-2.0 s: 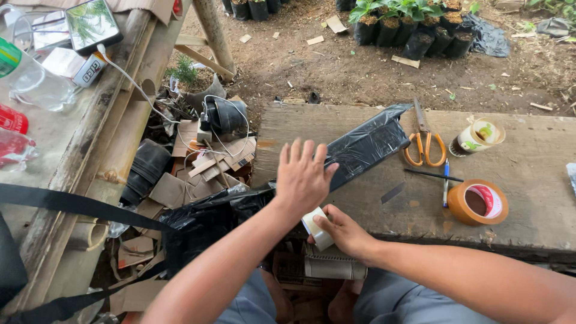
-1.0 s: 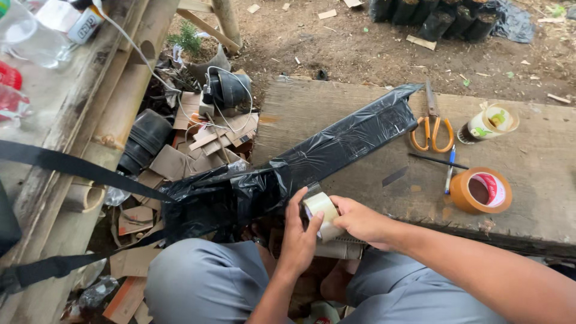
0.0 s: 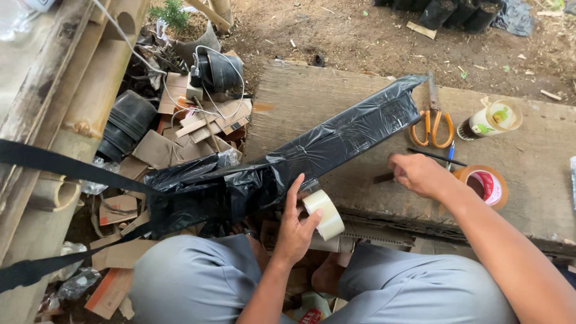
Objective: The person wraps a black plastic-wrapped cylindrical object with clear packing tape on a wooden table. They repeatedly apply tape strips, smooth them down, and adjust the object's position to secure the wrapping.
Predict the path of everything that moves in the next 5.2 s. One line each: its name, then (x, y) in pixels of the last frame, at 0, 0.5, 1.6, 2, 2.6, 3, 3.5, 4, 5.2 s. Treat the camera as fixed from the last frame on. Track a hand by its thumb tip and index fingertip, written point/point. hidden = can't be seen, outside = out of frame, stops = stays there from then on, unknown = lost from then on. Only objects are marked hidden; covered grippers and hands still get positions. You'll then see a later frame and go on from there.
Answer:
long black plastic-wrapped package: (301, 158) (301, 158) (301, 158) (301, 158) (301, 158) (295, 161) (293, 151) outside (391, 84)
clear packing tape roll: (323, 215) (326, 216) (326, 217) (326, 218) (321, 217) (329, 249) (337, 242) (270, 175) (266, 179)
small dark cutter blade: (385, 177) (385, 174) (378, 177) (371, 182) (363, 188) (357, 192) stops
left hand: (321, 212)/(302, 176) (324, 213)/(299, 176) (326, 212)/(302, 174) (328, 214)/(302, 174) (326, 212)/(323, 192) (339, 249)/(337, 227) (342, 239)/(342, 216) (287, 164)/(286, 140) outside
right hand: (397, 181)/(395, 170) (392, 181)/(389, 171) (379, 182)/(376, 173) (342, 193)/(330, 187) (319, 191)/(303, 153) (308, 191)/(281, 147) (300, 181)/(285, 124) outside outside

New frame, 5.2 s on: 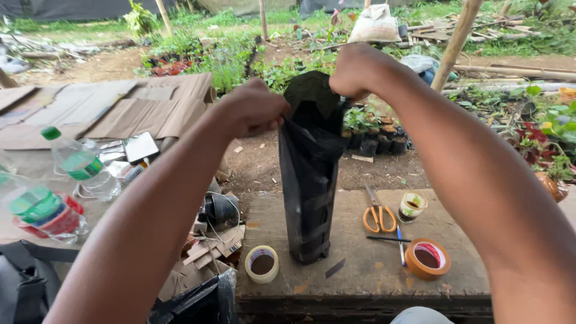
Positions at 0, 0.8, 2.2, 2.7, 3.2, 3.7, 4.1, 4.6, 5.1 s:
long black plastic-wrapped package: (311, 176) (305, 168) (319, 155) (298, 178) (312, 176) (310, 188) (311, 185) (314, 181) (308, 193)
left hand: (284, 109)/(278, 120) (298, 107)/(291, 101) (275, 96)/(276, 123) (269, 120)/(265, 132) (283, 123)/(286, 137) (296, 134)/(298, 133) (281, 131)/(280, 126) (277, 106)/(267, 109) (297, 171)/(305, 153)
right hand: (346, 82)/(356, 83) (354, 57)/(348, 72) (373, 74)/(366, 87) (342, 106)/(333, 111) (330, 119)/(315, 122) (333, 116)/(323, 113) (326, 122)/(323, 125) (366, 118)/(365, 115) (320, 164)/(320, 147)

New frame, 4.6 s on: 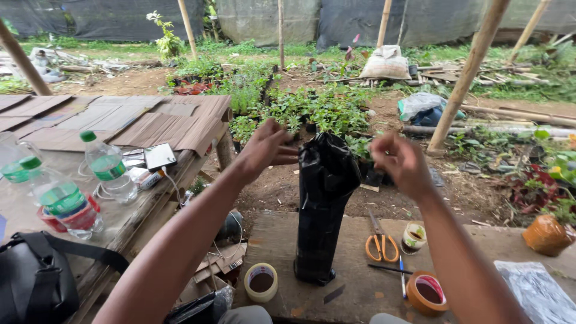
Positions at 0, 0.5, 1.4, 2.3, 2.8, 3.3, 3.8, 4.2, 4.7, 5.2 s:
long black plastic-wrapped package: (322, 212) (316, 223) (322, 228) (325, 225) (325, 223) (323, 223) (324, 224) (324, 218) stops
left hand: (290, 139)/(281, 142) (306, 201)/(314, 185) (312, 170)/(312, 159) (317, 161)/(316, 157) (296, 198)/(309, 180) (303, 204)/(301, 202) (306, 198)/(313, 198) (316, 167)/(303, 159) (305, 166)/(307, 162) (307, 176)/(292, 178)
right hand: (373, 154)/(372, 151) (329, 195)/(329, 179) (334, 176)/(331, 165) (337, 181)/(330, 167) (356, 207)/(338, 186) (346, 221)/(328, 193) (325, 216)/(336, 197) (337, 165)/(337, 149) (344, 178)/(340, 170) (343, 185)/(352, 182)

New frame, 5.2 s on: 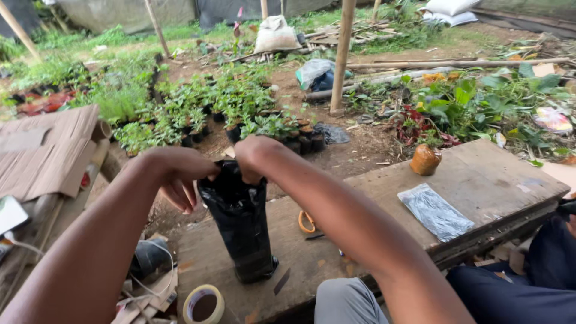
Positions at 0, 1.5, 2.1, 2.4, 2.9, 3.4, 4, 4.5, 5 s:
long black plastic-wrapped package: (241, 223) (245, 225) (246, 229) (250, 228) (245, 228) (241, 234) (244, 234) (251, 233) (249, 231)
left hand: (214, 181)/(198, 187) (217, 172)/(189, 175) (227, 177)/(183, 155) (242, 202)/(213, 151) (212, 189)/(199, 187) (217, 175)/(204, 170) (241, 228)/(240, 212) (241, 210)/(241, 206) (247, 210)/(245, 202)
right hand: (255, 181)/(263, 175) (270, 184)/(264, 170) (285, 191)/(274, 183) (268, 185)/(270, 160) (266, 195)/(263, 179) (261, 222)/(243, 189) (257, 230)/(254, 209) (249, 206)/(253, 197) (253, 201)/(238, 182)

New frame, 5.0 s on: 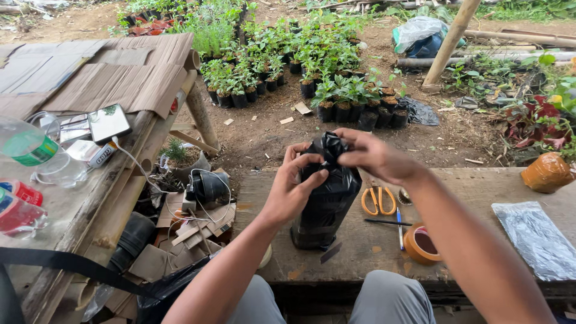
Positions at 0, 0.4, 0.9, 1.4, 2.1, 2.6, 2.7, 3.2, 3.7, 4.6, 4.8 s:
long black plastic-wrapped package: (324, 196) (323, 199) (321, 199) (323, 199) (317, 198) (323, 195) (322, 199) (315, 204) stops
left hand: (327, 175)/(325, 165) (323, 172)/(315, 163) (318, 162)/(306, 139) (343, 183)/(314, 134) (329, 165)/(325, 150) (337, 174)/(326, 150) (335, 172)/(324, 150) (324, 172)/(321, 152) stops
right hand: (337, 167)/(322, 143) (326, 154)/(315, 138) (343, 188)/(321, 145) (334, 161)/(332, 153) (334, 155)/(318, 144) (328, 148)/(321, 137) (329, 154)/(320, 142) (335, 181)/(316, 169) (326, 187)/(311, 163) (323, 185)/(315, 161) (326, 186)/(315, 160)

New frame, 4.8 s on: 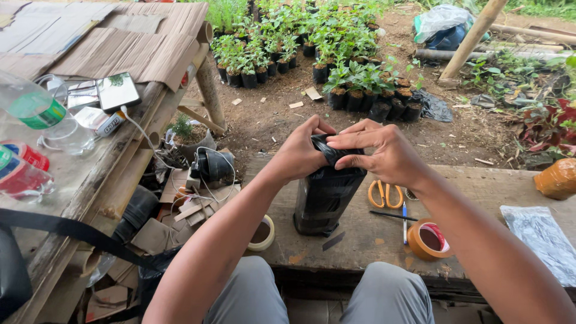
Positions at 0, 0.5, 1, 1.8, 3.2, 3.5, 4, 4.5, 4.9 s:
clear packing tape roll: (262, 233) (262, 233) (262, 233) (262, 233) (262, 233) (262, 238) (361, 183) (335, 118) (339, 123)
left hand: (342, 157)/(333, 133) (331, 157)/(321, 119) (327, 155)/(312, 141) (324, 146)/(315, 133) (346, 153)/(353, 129) (336, 153)/(343, 129) (332, 164)/(332, 144) (341, 178)/(332, 170) (293, 157)/(292, 151)
right hand: (340, 171)/(331, 144) (343, 163)/(329, 139) (337, 169)/(325, 145) (339, 136)/(332, 124) (278, 225)/(287, 219) (266, 232)/(273, 242) (368, 210)/(387, 177) (328, 139)/(349, 125) (337, 139)/(351, 120)

